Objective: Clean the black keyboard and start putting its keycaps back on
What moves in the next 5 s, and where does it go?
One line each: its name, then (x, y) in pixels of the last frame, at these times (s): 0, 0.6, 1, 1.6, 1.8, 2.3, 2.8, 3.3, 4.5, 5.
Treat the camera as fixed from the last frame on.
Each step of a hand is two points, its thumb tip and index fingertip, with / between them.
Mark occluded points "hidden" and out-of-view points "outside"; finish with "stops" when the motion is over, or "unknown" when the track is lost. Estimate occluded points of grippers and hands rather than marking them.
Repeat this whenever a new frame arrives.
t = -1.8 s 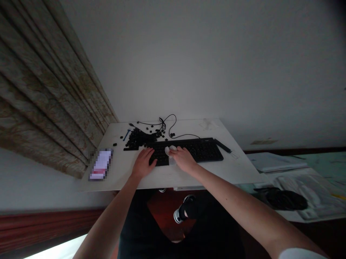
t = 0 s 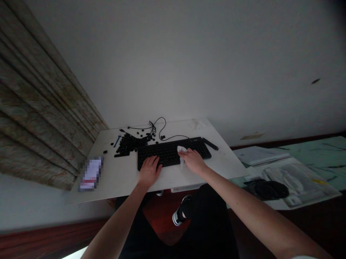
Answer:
white cleaning wipe: (182, 150) (188, 150) (175, 154) (150, 151) (150, 153) (147, 159) (151, 160) (153, 160) (157, 158) (161, 158)
left hand: (160, 166)/(160, 158) (160, 166)/(161, 159) (147, 163)/(147, 156) (144, 166)/(143, 156) (144, 166)/(144, 156) (144, 166)/(144, 157) (143, 166)/(144, 157) (147, 166)/(145, 157) (149, 168)/(148, 158) (150, 168)/(148, 157)
right hand: (186, 158)/(178, 155) (193, 159)/(184, 154) (179, 155)/(173, 149) (151, 161)/(147, 153) (150, 161)/(146, 158) (150, 165)/(146, 164) (155, 163)/(151, 163) (157, 163)/(153, 163) (159, 163)/(153, 162) (166, 161)/(158, 159)

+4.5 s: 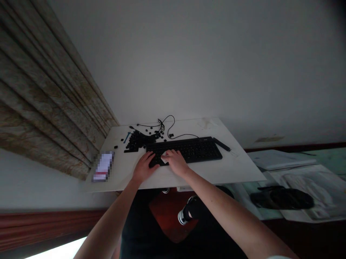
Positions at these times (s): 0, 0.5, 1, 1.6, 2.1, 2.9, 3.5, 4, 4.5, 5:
white cleaning wipe: (164, 155) (169, 156) (198, 153) (203, 153) (151, 158) (173, 158) (186, 157) (162, 159) (191, 155) (189, 154)
right hand: (167, 160)/(161, 160) (174, 159)/(166, 156) (204, 156)/(194, 155) (210, 156)/(200, 155) (154, 164)/(148, 162) (182, 161)/(171, 159) (198, 161)/(187, 159) (170, 164)/(160, 162) (202, 160)/(191, 157) (202, 161)/(190, 158)

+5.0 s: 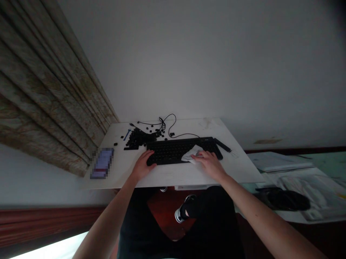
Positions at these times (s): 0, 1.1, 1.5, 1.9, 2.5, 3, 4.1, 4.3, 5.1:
white cleaning wipe: (191, 154) (203, 154) (189, 154) (196, 154) (200, 151) (200, 152) (205, 155) (210, 156) (199, 153)
left hand: (155, 164)/(155, 153) (155, 164)/(155, 153) (155, 164)/(155, 153) (155, 163)/(155, 153) (179, 162)/(180, 155) stops
right hand: (203, 162)/(192, 157) (213, 164)/(202, 157) (197, 163)/(186, 155) (206, 163)/(195, 157) (208, 160)/(198, 154) (206, 161)/(197, 154) (214, 164)/(203, 157) (219, 162)/(209, 156) (205, 160)/(196, 153)

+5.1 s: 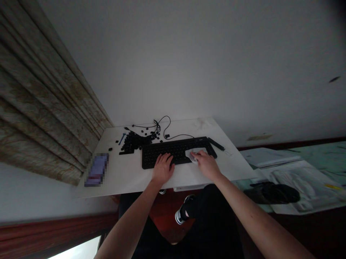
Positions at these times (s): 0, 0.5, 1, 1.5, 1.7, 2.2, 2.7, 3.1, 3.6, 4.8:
white cleaning wipe: (194, 153) (189, 154) (191, 146) (194, 140) (187, 142) (184, 142) (187, 142) (193, 149) (195, 155) (153, 150)
left hand: (173, 164)/(174, 157) (173, 164)/(174, 157) (173, 164)/(174, 157) (173, 164)/(174, 157) (173, 165)/(174, 157) (173, 164)/(174, 157) (173, 164)/(174, 157) (173, 164)/(174, 157) (173, 164)/(174, 157) (143, 160)/(145, 153)
right hand: (200, 160)/(191, 153) (199, 161)/(189, 153) (198, 151)/(191, 143) (200, 143)/(194, 136) (194, 145)/(187, 139) (195, 148)/(188, 141) (196, 149)/(189, 142) (202, 156)/(193, 151) (204, 164)/(194, 159) (157, 157)/(151, 156)

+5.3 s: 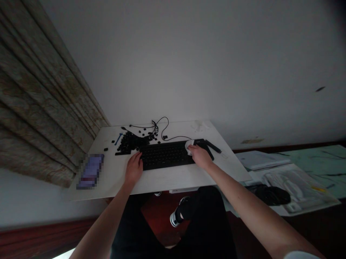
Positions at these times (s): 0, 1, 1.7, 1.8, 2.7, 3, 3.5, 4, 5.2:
white cleaning wipe: (189, 146) (188, 143) (143, 150) (148, 151) (136, 152) (147, 154) (185, 149) (140, 156) (142, 157)
right hand: (194, 154)/(185, 149) (195, 149)/(186, 146) (148, 156)/(143, 156) (153, 156)/(149, 156) (142, 157)/(134, 155) (153, 160)/(148, 160) (192, 155)/(184, 153) (145, 163)/(138, 163) (144, 168)/(141, 166)

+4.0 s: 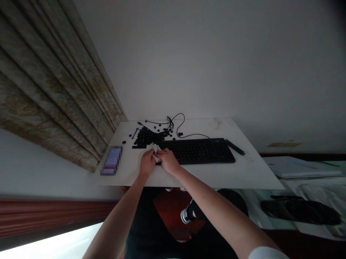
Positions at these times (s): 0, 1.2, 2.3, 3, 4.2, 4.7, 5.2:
white cleaning wipe: (156, 151) (157, 152) (191, 149) (213, 151) (220, 153) (221, 149) (219, 150)
left hand: (152, 157)/(156, 152) (152, 156)/(158, 152) (154, 156)/(156, 149) (208, 161)/(210, 154) stops
right hand: (160, 158)/(153, 157) (159, 163)/(156, 160) (196, 158)/(188, 155) (220, 163)/(210, 156) (225, 161)/(217, 154) (224, 157)/(219, 157) (225, 160)/(217, 156)

